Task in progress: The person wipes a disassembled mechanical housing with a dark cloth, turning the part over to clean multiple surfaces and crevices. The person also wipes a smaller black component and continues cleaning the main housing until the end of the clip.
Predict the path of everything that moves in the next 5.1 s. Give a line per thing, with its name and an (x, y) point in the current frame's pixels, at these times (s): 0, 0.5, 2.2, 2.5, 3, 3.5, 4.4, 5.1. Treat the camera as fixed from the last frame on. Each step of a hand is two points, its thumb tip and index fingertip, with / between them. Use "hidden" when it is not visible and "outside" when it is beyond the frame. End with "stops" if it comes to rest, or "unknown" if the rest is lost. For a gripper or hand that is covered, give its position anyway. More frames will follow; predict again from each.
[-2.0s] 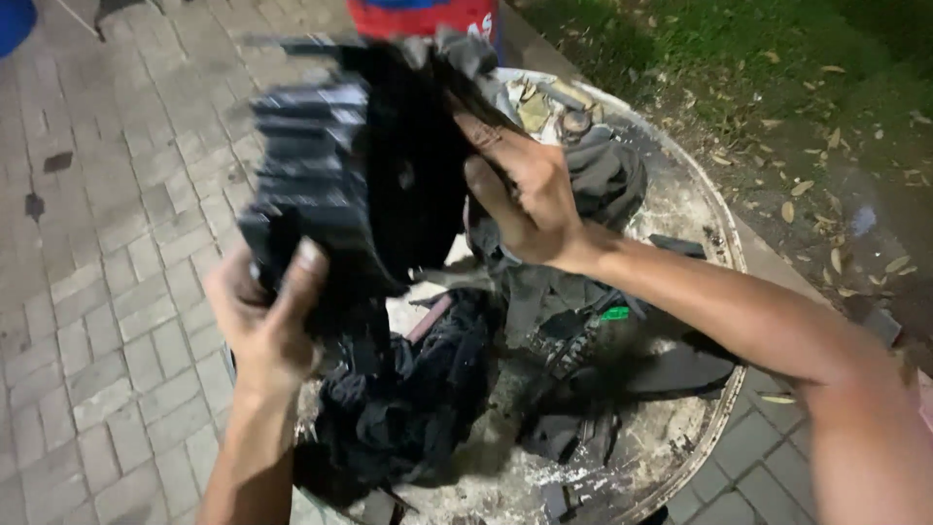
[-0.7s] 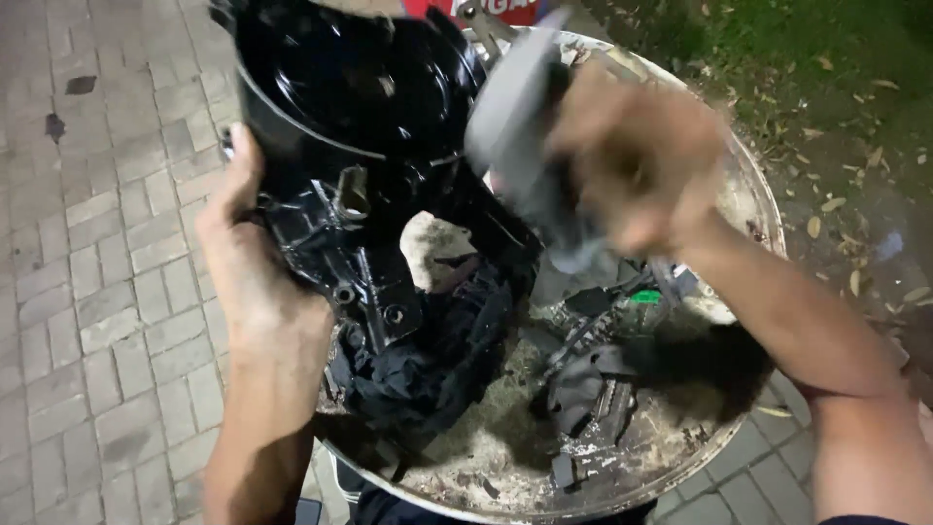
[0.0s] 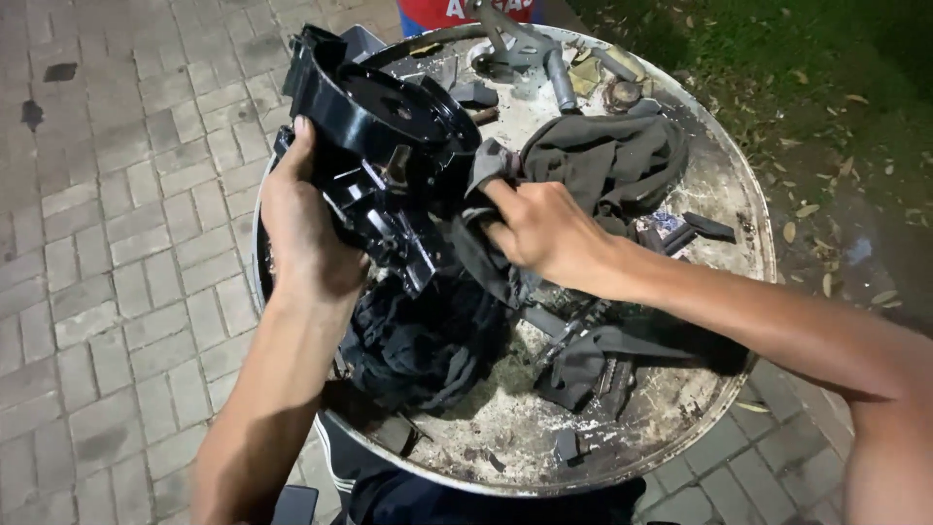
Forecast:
black metal housing: (382, 157) (399, 161) (473, 227) (478, 236) (460, 201) (430, 209) (462, 195) (455, 196)
dark grey wiping cloth: (484, 204) (503, 205) (748, 38) (486, 98) (515, 105) (483, 126) (588, 182) (502, 161)
left hand: (308, 116)/(347, 136) (330, 118)/(342, 120) (402, 30)/(439, 23) (400, 28)/(425, 27) (402, 8)/(427, 34) (396, 15)/(417, 27) (394, 17)/(414, 11) (395, 38)/(414, 17)
right hand: (511, 242)/(497, 214) (510, 215)/(510, 192) outside (476, 131)/(448, 33) (530, 124)/(505, 93) (519, 298)/(499, 250) (631, 60)/(606, 47) (511, 249)/(510, 214)

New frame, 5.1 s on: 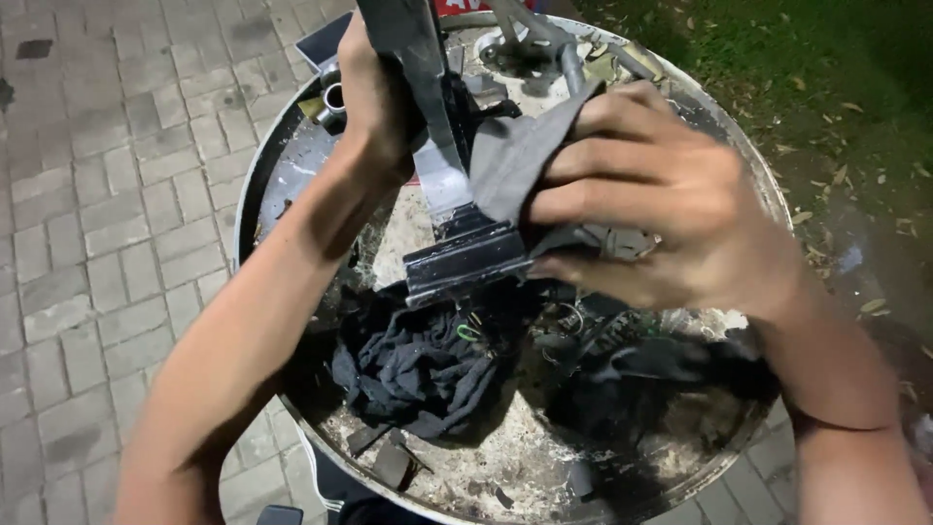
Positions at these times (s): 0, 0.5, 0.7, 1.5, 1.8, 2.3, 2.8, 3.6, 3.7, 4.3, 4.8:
black metal housing: (459, 197) (485, 190) (465, 211) (411, 242) (420, 241) (398, 244) (414, 244) (427, 262) (430, 268) (439, 262) (445, 272)
dark grey wiping cloth: (525, 160) (643, 225) (635, 197) (614, 172) (584, 145) (483, 180) (492, 149) (511, 169) (554, 155) (548, 170) (499, 153)
left hand: (395, 11)/outside (393, 14)/outside (380, 14)/outside outside/(390, 103) outside/(390, 101) outside/(400, 105) outside/(390, 84) outside/(400, 102) outside/(397, 104) outside/(388, 83) outside/(398, 98)
right hand: (531, 265)/(533, 224) (687, 98)/(678, 95) (659, 79)/(653, 87) (670, 14)/(659, 16) (606, 78)/(625, 12) (496, 258)/(470, 261) (495, 281)/(472, 245) (596, 148)/(517, 139) (597, 151)/(560, 109) (522, 161)/(494, 126) (525, 189)/(488, 164)

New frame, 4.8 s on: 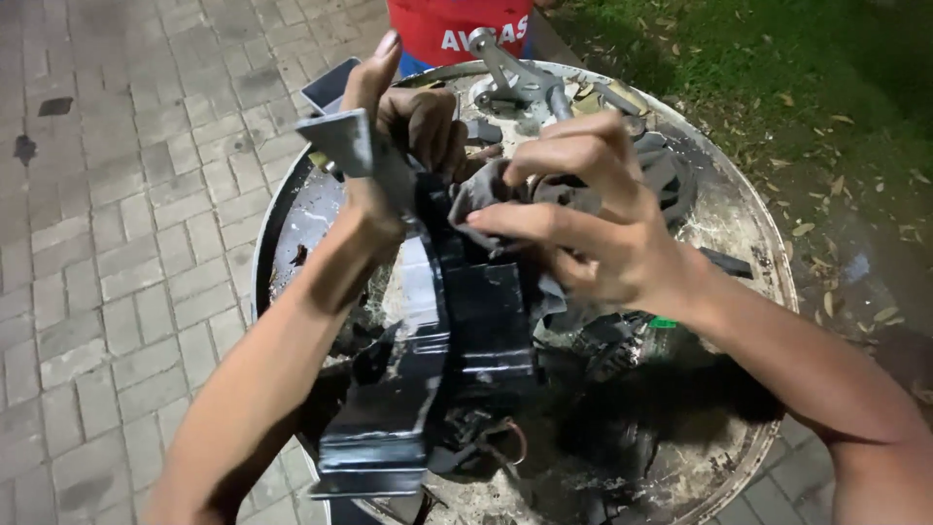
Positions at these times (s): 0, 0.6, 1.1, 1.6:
black metal housing: (452, 314) (457, 311) (459, 295) (454, 288)
dark grey wiping cloth: (496, 204) (506, 202) (549, 176) (518, 196)
right hand: (521, 234)/(486, 214) (516, 249)/(496, 214) (581, 118)/(580, 106) (545, 194)/(480, 166)

